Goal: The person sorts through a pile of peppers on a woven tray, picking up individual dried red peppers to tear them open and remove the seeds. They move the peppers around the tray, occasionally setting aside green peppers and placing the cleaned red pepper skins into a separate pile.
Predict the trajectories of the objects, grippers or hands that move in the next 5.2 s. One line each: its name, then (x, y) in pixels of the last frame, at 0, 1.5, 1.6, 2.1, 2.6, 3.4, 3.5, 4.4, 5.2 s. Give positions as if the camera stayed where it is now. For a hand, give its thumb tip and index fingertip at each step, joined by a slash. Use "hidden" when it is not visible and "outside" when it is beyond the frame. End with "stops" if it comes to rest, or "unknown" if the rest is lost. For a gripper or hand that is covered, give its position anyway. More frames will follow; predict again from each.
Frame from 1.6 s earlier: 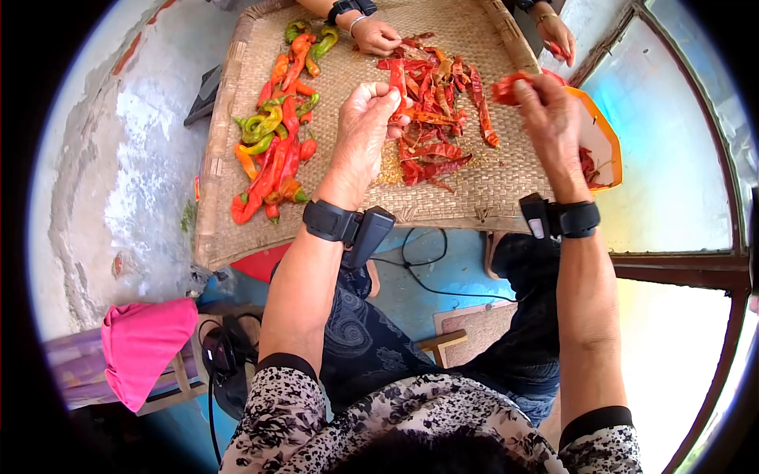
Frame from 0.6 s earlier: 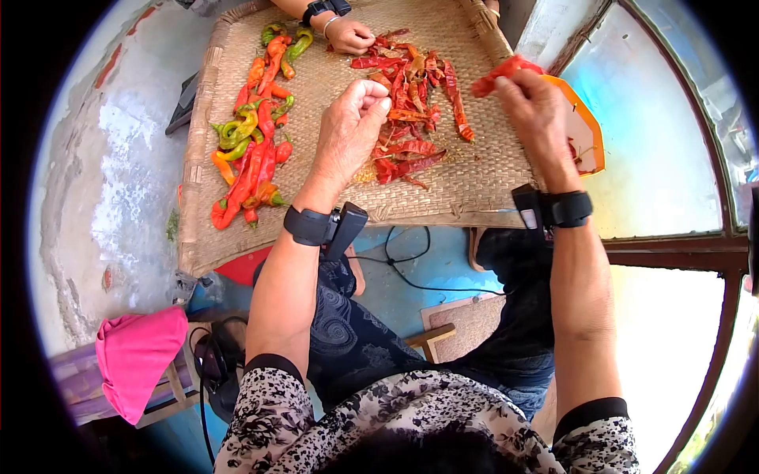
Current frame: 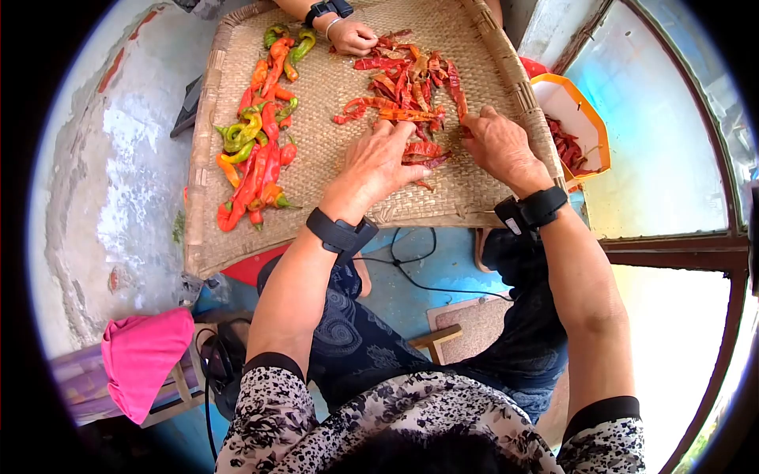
handful of dried red peppers: (422, 152) (397, 119) (390, 120) (380, 133) (396, 129) (394, 125) (393, 125) (375, 109) hidden
thin dried red pepper: hidden (432, 119) (433, 123) (559, 64) hidden hidden hidden hidden hidden
dark red dried pepper: hidden hidden hidden hidden hidden (414, 150) (414, 149) (455, 68) hidden
left hand: (423, 168)/(408, 125) (379, 102)/(399, 100) (372, 97)/(391, 98) (382, 102)/(389, 103) (397, 102)/(403, 105) (413, 124)/(415, 131) (415, 123)/(416, 132) (398, 107)/(399, 110) (398, 158)/(386, 151)
right hand: (470, 134)/(469, 119) (455, 121)/(458, 118) (462, 121)/(467, 120) (555, 80)/(561, 74) (448, 139)/(447, 127) (424, 136)/(431, 130) (420, 137)/(426, 132) (464, 91)/(468, 91) (422, 168)/(427, 161)

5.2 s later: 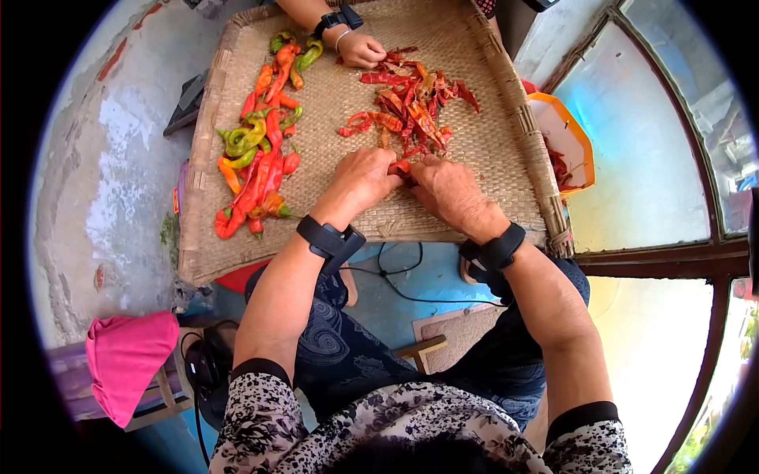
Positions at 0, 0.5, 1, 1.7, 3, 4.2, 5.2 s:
red-orange dried pepper: (401, 168) (538, 97) hidden hidden hidden hidden hidden
left hand: (396, 174)/(385, 167) (399, 172)/(387, 167) (396, 158)/(382, 156) (412, 148)/(410, 146) (400, 122)/(416, 128) (387, 125)/(418, 90) (394, 159)/(404, 132)
right hand: (418, 185)/(423, 178) (542, 107)/(545, 105) (448, 148)/(444, 146) (466, 145)/(467, 107) (406, 127)/(408, 138) (549, 101)/(558, 89) (421, 148)/(424, 134)

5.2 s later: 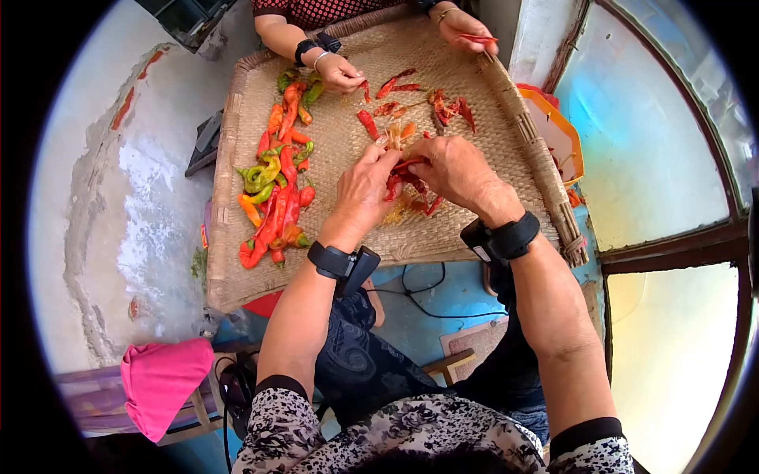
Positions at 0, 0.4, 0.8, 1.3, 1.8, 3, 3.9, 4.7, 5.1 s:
small dried red pepper: (410, 164) (425, 120) (508, 85) hidden hidden hidden hidden hidden hidden
wrinkled long red pepper: hidden hidden hidden (373, 160) (449, 54) hidden hidden hidden hidden
thin orange dried pepper: hidden hidden hidden hidden hidden hidden hidden (449, 128) (543, 75)
left hand: (396, 182)/(401, 155) (368, 189)/(374, 151) (364, 178)/(371, 150) (394, 157)/(395, 144) (382, 150)/(382, 142) (395, 171)/(386, 167) (366, 151)/(362, 139) (360, 142)/(359, 143) (367, 144)/(368, 150)
right hand: (419, 168)/(420, 154) (436, 114)/(435, 109) (517, 86)/(512, 76) (406, 163)/(402, 143) (453, 96)/(453, 105) (537, 93)/(565, 70) (550, 92)/(558, 81) (458, 118)/(461, 122) (550, 85)/(546, 87)

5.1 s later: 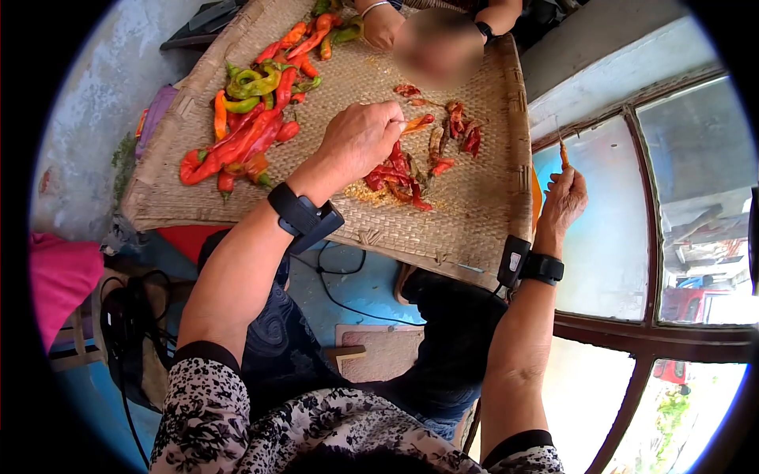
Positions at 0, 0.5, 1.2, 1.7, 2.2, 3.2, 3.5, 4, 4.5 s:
slender crimson pepper: hidden hidden hidden hidden hidden (403, 138) (404, 127) (403, 127) (387, 108)
thin dark dried pepper: hidden hidden hidden hidden hidden (410, 198) (460, 179) (537, 152) hidden
left hand: (401, 119)/(392, 123) (399, 120)/(391, 124) (403, 126)/(397, 129) (403, 144)/(409, 125) (365, 167)/(372, 154) (374, 140)/(375, 133) (375, 133)/(375, 124) (369, 133)/(374, 129) (363, 120)/(366, 109)
right hand: (565, 163)/(558, 161) (440, 161)/(448, 146) (553, 175)/(567, 169) (502, 148)/(507, 147) (418, 167)/(427, 158) (453, 161)/(460, 165) (403, 181)/(413, 174) (540, 166)/(543, 159) (419, 145)/(411, 126)

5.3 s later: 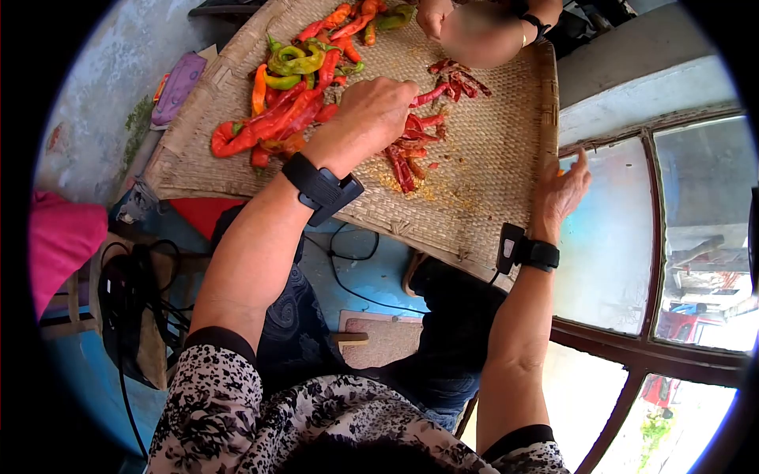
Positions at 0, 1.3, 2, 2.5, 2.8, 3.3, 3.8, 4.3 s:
slender crimson pepper: (431, 95) (430, 107) (432, 114) stops
curved dried red pepper: hidden (501, 127) (556, 132) hidden hidden hidden hidden hidden
short dried red pepper: hidden hidden (479, 163) (475, 168) (555, 145) hidden hidden hidden
left hand: (404, 106)/(406, 95) (405, 113)/(408, 104) (407, 118)/(409, 109) (406, 118)/(406, 112) (406, 121)/(406, 116) (405, 120)/(406, 114) (404, 120)/(406, 115) (400, 117)/(400, 113)
right hand: (562, 157)/(580, 148) (501, 131)/(496, 134) (563, 153)/(556, 151) (489, 167)/(487, 155) (531, 153)/(527, 156) (470, 188)/(472, 179) (569, 163)/(559, 163) (451, 143)/(447, 133)

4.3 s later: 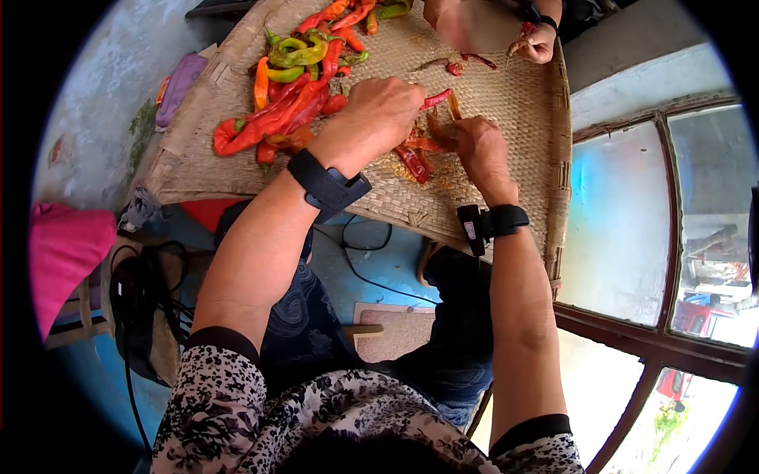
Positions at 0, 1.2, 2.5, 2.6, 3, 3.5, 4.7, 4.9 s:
slender crimson pepper: (436, 100) (434, 103) (536, 116) (583, 139) hidden hidden hidden hidden
small tan dried pepper: (454, 108) (506, 107) hidden hidden hidden hidden hidden hidden
pale orange dried pepper: hidden (428, 145) (428, 145) (428, 145) (428, 145) (457, 120) hidden hidden
left hand: (408, 103)/(407, 100) (409, 108)/(408, 102) (424, 119)/(426, 113) (422, 117)/(424, 113) (435, 112)/(438, 109) (452, 110)/(458, 100) (395, 139)/(413, 128) (391, 134)/(399, 128)
right hand: (462, 129)/(458, 119) (499, 125)/(502, 123) (567, 125)/(562, 130) (603, 152)/(597, 153) (589, 155)/(586, 148) (458, 142)/(456, 149) (472, 146)/(473, 140) (431, 162)/(430, 152)

